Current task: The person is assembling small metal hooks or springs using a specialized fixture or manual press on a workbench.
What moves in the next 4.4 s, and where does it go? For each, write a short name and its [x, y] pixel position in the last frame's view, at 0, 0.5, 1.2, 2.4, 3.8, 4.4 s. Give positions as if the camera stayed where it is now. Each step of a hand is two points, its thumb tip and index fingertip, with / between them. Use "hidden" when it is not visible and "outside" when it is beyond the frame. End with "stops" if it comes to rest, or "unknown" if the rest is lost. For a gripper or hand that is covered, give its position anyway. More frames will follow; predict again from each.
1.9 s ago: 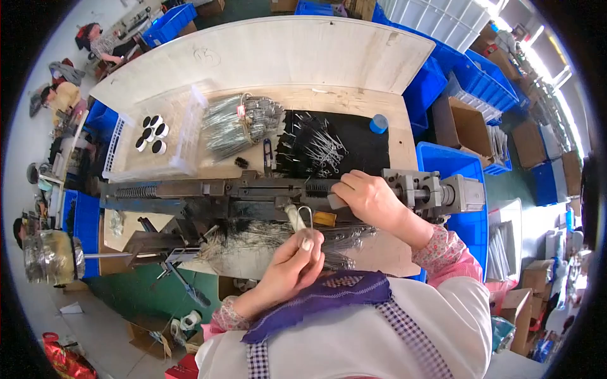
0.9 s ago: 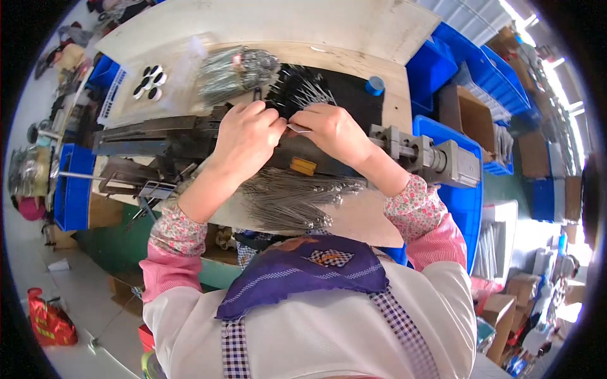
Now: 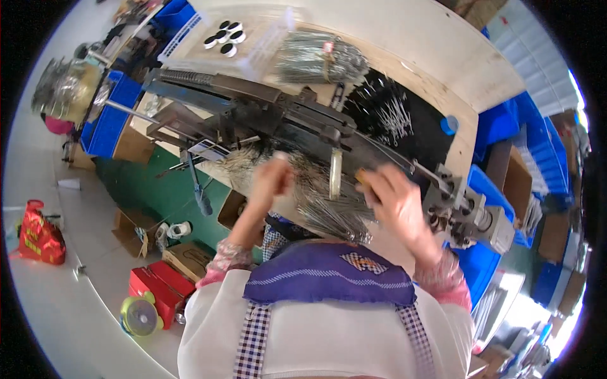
small yellow channel holder: [364, 177] [379, 206] [391, 126] [378, 146] [368, 141] [371, 138]
small gray metal plate: hidden hidden hidden hidden [373, 135] [380, 122]
left hand: [282, 153]/[290, 174] [247, 153]/[258, 156] [370, 142]/[375, 156] [351, 134]/[394, 144] [329, 125]/[373, 137] [328, 126]/[374, 137]
right hand: [371, 187]/[370, 177] [385, 203]/[392, 198] [408, 135]/[398, 118] [393, 142]/[386, 129] [386, 141]/[378, 132] [392, 132]/[388, 123]

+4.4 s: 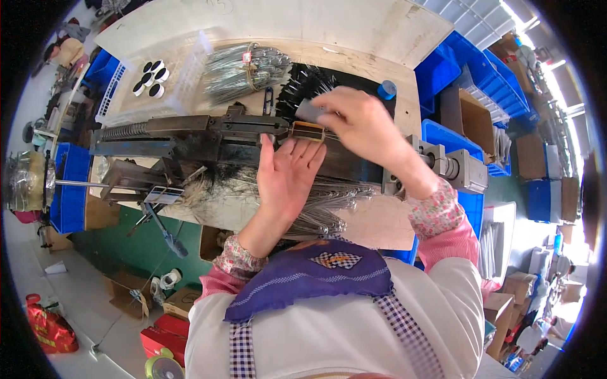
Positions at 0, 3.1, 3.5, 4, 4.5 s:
small yellow channel holder: [307, 131] [292, 149] stops
looped wire brush stem: hidden hidden hidden [329, 219] [363, 210]
right hand: [325, 117]/[317, 110] [340, 210]/[344, 204] [340, 217]/[343, 209] [336, 219]/[339, 212] [374, 212]/[378, 208]

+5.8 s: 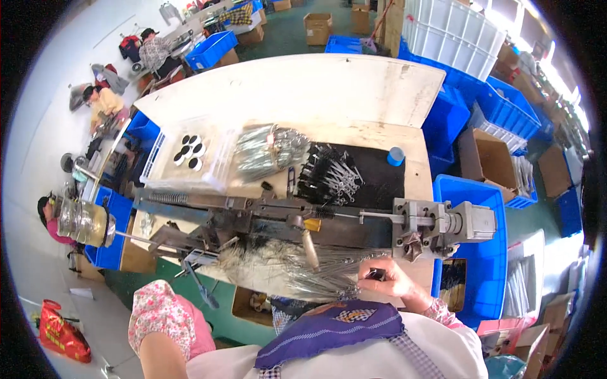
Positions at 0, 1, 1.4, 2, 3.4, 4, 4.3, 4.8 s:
pale lever handle: [310, 249] [310, 249] [310, 249] [310, 249] [310, 249] [310, 249] [275, 237] [298, 243]
looped wire brush stem: [343, 281] [322, 291] [352, 251] [348, 211] [361, 220] [310, 207] [314, 208] [344, 207]
right hand: [359, 286]/[360, 282] [349, 283]/[346, 281] [379, 260]/[378, 268] [367, 217]/[364, 208] [365, 226]/[364, 213] [313, 207]/[314, 202] [313, 211]/[316, 205] [322, 231]/[325, 220]

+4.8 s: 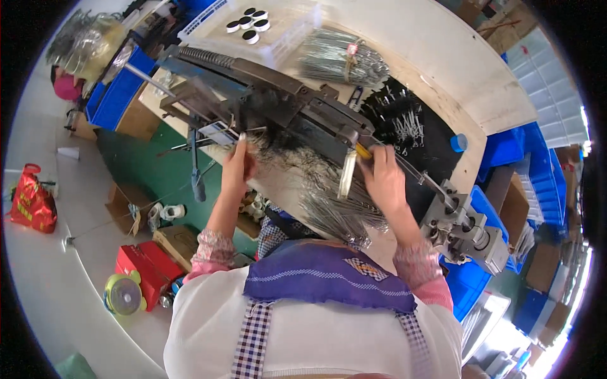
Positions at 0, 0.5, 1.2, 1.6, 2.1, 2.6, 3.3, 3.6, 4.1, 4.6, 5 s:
small yellow channel holder: [362, 152] [384, 195] [438, 160] [414, 135] [391, 148] [398, 151] [386, 147] [384, 138] [385, 146] stops
small gray metal plate: hidden hidden hidden hidden hidden hidden [391, 147] [375, 147] [390, 145] [386, 136] [403, 138]
left hand: [248, 139]/[259, 149] [271, 149]/[280, 157] [389, 150]/[390, 164] [402, 156]/[402, 168] [386, 148]/[390, 162] [361, 132]/[408, 153] [348, 129]/[391, 148] [342, 130]/[385, 146] [344, 132]/[383, 145] [342, 130]/[383, 144] [343, 133]/[380, 148]
right hand: [363, 166]/[372, 157] [391, 199]/[396, 196] [439, 160]/[438, 151] [418, 134]/[417, 123] [400, 149]/[394, 144] [412, 149]/[407, 132] [403, 152]/[401, 147] [397, 155]/[389, 145] [402, 150]/[399, 146] [397, 144]/[395, 142] [412, 148]/[416, 141]

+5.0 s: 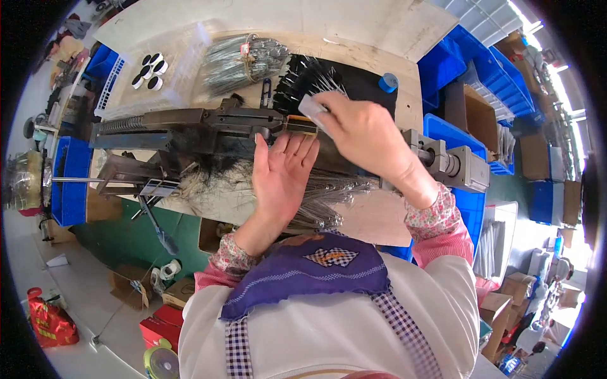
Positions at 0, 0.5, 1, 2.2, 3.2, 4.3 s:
small yellow channel holder: [302, 126] [293, 119] [324, 149] stops
small gray metal plate: [312, 110] hidden hidden [359, 205] hidden [296, 123]
looped wire brush stem: hidden hidden hidden [334, 196] [328, 103] hidden
looped wire brush stem: hidden hidden [324, 127] [324, 127] hidden [287, 123]
left hand: [256, 134]/[299, 130] [265, 124]/[294, 135] [289, 188]/[299, 163] [319, 210]/[319, 175] [202, 217]/[214, 228] [257, 169]/[274, 173]
right hand: [326, 114]/[327, 106] [320, 138]/[317, 120] [318, 192]/[315, 186] [357, 195]/[352, 178] [342, 123]/[342, 122] [294, 128]/[293, 117]

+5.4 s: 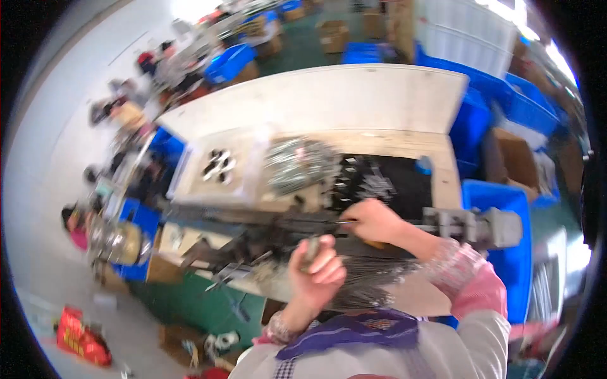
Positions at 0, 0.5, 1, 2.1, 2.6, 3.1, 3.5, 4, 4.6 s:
small yellow channel holder: [374, 244] [374, 244] [374, 244] [374, 244] [374, 244] [377, 236] [376, 241] [373, 242] [388, 231]
pale lever handle: [310, 253] [330, 257] [341, 259] stops
looped wire brush stem: [340, 224] [344, 221] [358, 231] [365, 226] stops
left hand: [306, 239]/[327, 241] [334, 245]/[349, 242] [357, 261]/[351, 252] [359, 266]/[354, 252] [354, 271]/[351, 255] [239, 299]/[236, 301] [269, 281]/[255, 276] [261, 257]/[273, 259] [377, 236]/[382, 250]
right hand: [351, 226]/[349, 224] [348, 224]/[349, 219] [359, 222]/[358, 215] [357, 203]/[363, 193] [354, 209]/[347, 195] [379, 241]/[383, 229] [378, 242]/[385, 227] [378, 247]/[382, 230] [377, 242]/[381, 236]

